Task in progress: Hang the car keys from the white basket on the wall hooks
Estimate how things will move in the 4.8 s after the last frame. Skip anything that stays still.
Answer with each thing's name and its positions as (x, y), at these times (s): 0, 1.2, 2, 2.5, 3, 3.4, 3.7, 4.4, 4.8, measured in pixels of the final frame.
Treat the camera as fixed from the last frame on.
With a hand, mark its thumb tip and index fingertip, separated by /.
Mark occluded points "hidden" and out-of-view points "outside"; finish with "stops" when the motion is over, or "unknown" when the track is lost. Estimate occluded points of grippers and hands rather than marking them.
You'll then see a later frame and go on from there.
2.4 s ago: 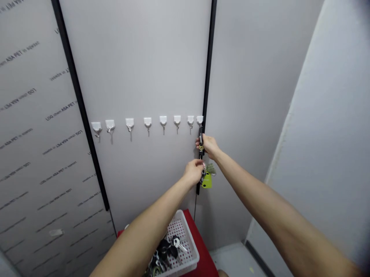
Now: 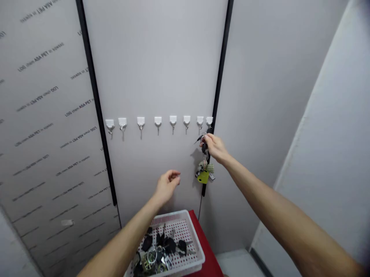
black keys with silver clip: hidden (160, 239) (167, 211) (176, 198) (188, 138) (183, 148) stops
bunch of wide black-headed car keys: hidden hidden hidden hidden hidden hidden (171, 247) (166, 245) (170, 221)
left hand: (179, 179)/(181, 175) (156, 247)/(160, 238) (165, 209)/(166, 215) (175, 188)/(178, 184) (178, 158)/(180, 149) (164, 206)/(167, 199) (165, 256)/(168, 244) (162, 254)/(168, 242) (165, 222)/(169, 220)
right hand: (204, 136)/(202, 142) (167, 244)/(163, 241) (173, 214)/(171, 205) (177, 190)/(178, 199) (189, 133)/(187, 138) (188, 165)/(184, 159) (177, 252)/(171, 244) (168, 246)/(169, 245) (169, 210)/(168, 207)

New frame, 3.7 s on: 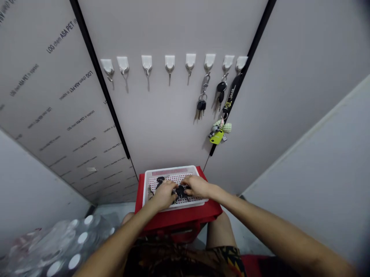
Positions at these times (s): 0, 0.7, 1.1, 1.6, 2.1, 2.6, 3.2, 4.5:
bunch of wide black-headed car keys: (180, 190) (176, 189) (180, 173) (183, 166) (188, 89) stops
small bunch of black-headed keys: hidden hidden (194, 199) (194, 199) (194, 199) (194, 199) (187, 193) (167, 90)
left hand: (176, 196)/(179, 188) (174, 194)/(178, 187) (177, 173)/(180, 171) (183, 156)/(184, 160) (189, 96)/(182, 83) (184, 127)/(181, 119) (179, 195)/(182, 189) (166, 105)/(167, 98)
right hand: (186, 194)/(181, 189) (179, 189)/(180, 189) (181, 163)/(179, 160) (189, 164)/(186, 166) (193, 67)/(190, 77) (198, 86)/(195, 83) (191, 201)/(188, 199) (170, 78)/(170, 82)

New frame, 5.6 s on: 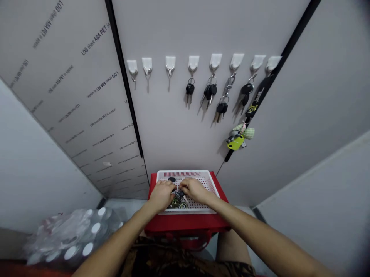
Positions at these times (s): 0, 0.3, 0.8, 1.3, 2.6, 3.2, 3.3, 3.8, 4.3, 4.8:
keys with green wheel keychain: (178, 201) (177, 200) (173, 197) (175, 196) (167, 97) stops
pair of black car keys: (172, 180) (172, 180) (172, 180) (172, 180) (172, 180) (172, 180) (172, 180) (168, 185) (165, 163) (144, 81)
left hand: (174, 195)/(177, 190) (175, 195)/(178, 196) (171, 188)/(177, 187) (166, 187)/(174, 181) (168, 87)/(169, 88) (168, 145)/(169, 140) (165, 164)/(168, 161) (165, 180)/(170, 175) (168, 163)/(171, 158) (142, 71)/(145, 75)
right hand: (184, 188)/(180, 190) (182, 200)/(178, 194) (178, 200)/(181, 199) (179, 190)/(177, 192) (174, 72)/(173, 73) (176, 137)/(172, 132) (174, 169)/(169, 169) (172, 184)/(171, 187) (169, 154)/(170, 157) (147, 64)/(146, 71)

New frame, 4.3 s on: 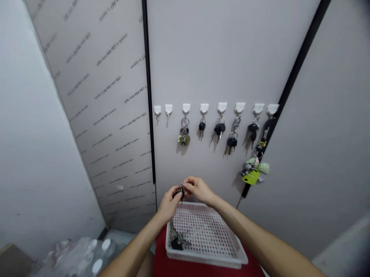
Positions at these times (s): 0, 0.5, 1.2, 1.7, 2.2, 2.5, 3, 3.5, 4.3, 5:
pair of black car keys: (179, 192) (166, 122) (166, 131) stops
bunch of black and silver keys: (177, 241) (177, 241) (177, 241) (174, 236) (176, 204) (165, 177) (154, 127) (153, 124) (155, 128) (155, 128)
left hand: (181, 193)/(184, 188) (166, 116)/(168, 118) (174, 194)/(176, 189) (174, 212)/(178, 206) (176, 204)/(178, 200) (168, 175)/(169, 173) (155, 123)/(155, 126) (153, 120)/(155, 124) (170, 162)/(166, 152) (183, 141)/(178, 125)
right hand: (183, 184)/(184, 187) (170, 111)/(168, 115) (181, 207)/(176, 208) (174, 238)/(170, 228) (177, 197)/(178, 199) (170, 168)/(171, 170) (160, 118)/(156, 118) (158, 115)/(155, 114) (183, 165)/(181, 150) (190, 146)/(187, 131)

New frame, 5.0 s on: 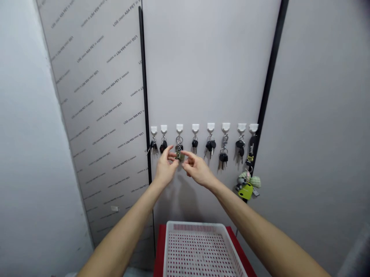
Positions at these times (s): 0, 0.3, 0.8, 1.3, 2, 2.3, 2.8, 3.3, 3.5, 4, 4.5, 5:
black oval-headed car keys: (240, 148) (240, 148) (240, 148) (240, 148) (240, 148) (240, 148) (240, 148) (240, 148) (240, 148) (242, 144) (247, 137) (242, 131)
black keys with silver clip: (223, 154) (223, 154) (223, 154) (223, 154) (223, 154) (223, 154) (223, 154) (223, 154) (223, 154) (242, 132) (264, 134) (266, 128)
bunch of wide black-headed car keys: (210, 146) (210, 146) (210, 146) (210, 146) (210, 146) (208, 143) (211, 146) (218, 240) stops
small bunch of black-headed keys: (194, 144) (194, 144) (194, 144) (194, 144) (194, 144) (194, 144) (195, 141) (198, 133) (202, 133) (193, 254) hidden hidden
keys with green wheel keychain: (179, 152) (178, 151) (178, 143) (178, 190) (207, 249) stops
pair of black car keys: (164, 146) (163, 148) (158, 129) (160, 128) (203, 256) (200, 258) (200, 258) hidden hidden hidden hidden hidden
bunch of black and silver keys: (153, 146) (152, 144) (151, 124) (157, 137) (191, 253) (191, 253) (191, 253) hidden hidden hidden hidden hidden
left hand: (178, 159)/(173, 144) (167, 152)/(158, 142) (154, 133)/(159, 129) (158, 133)/(163, 129) (184, 249)/(202, 249) (190, 220)/(200, 205) (199, 143)/(199, 143) (201, 133)/(203, 132) (206, 138)/(209, 134) (188, 256)/(198, 251) unknown
right hand: (183, 164)/(180, 150) (177, 150)/(181, 146) (182, 133)/(180, 139) (181, 179)/(182, 187) (214, 149)/(219, 141) (217, 143)/(215, 139) (221, 138)/(216, 135) (212, 202)/(203, 200) (227, 149)/(228, 145) (244, 135)/(242, 133) (255, 130)/(252, 134) (252, 123)/(252, 127)

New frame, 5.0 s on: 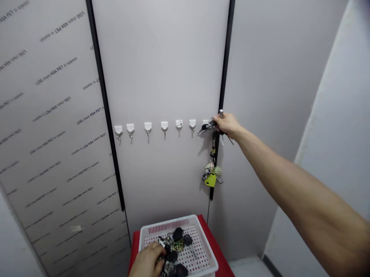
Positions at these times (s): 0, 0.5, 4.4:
black lanyard with lime-green fob and charms: (213, 165) (213, 166) (171, 244)
black oval-headed car keys: (206, 128) (210, 135) hidden
black keys with silver clip: (223, 124) (223, 135) hidden
right hand: (212, 120)/(212, 123) (215, 128)/(213, 133) (180, 133)/(175, 129)

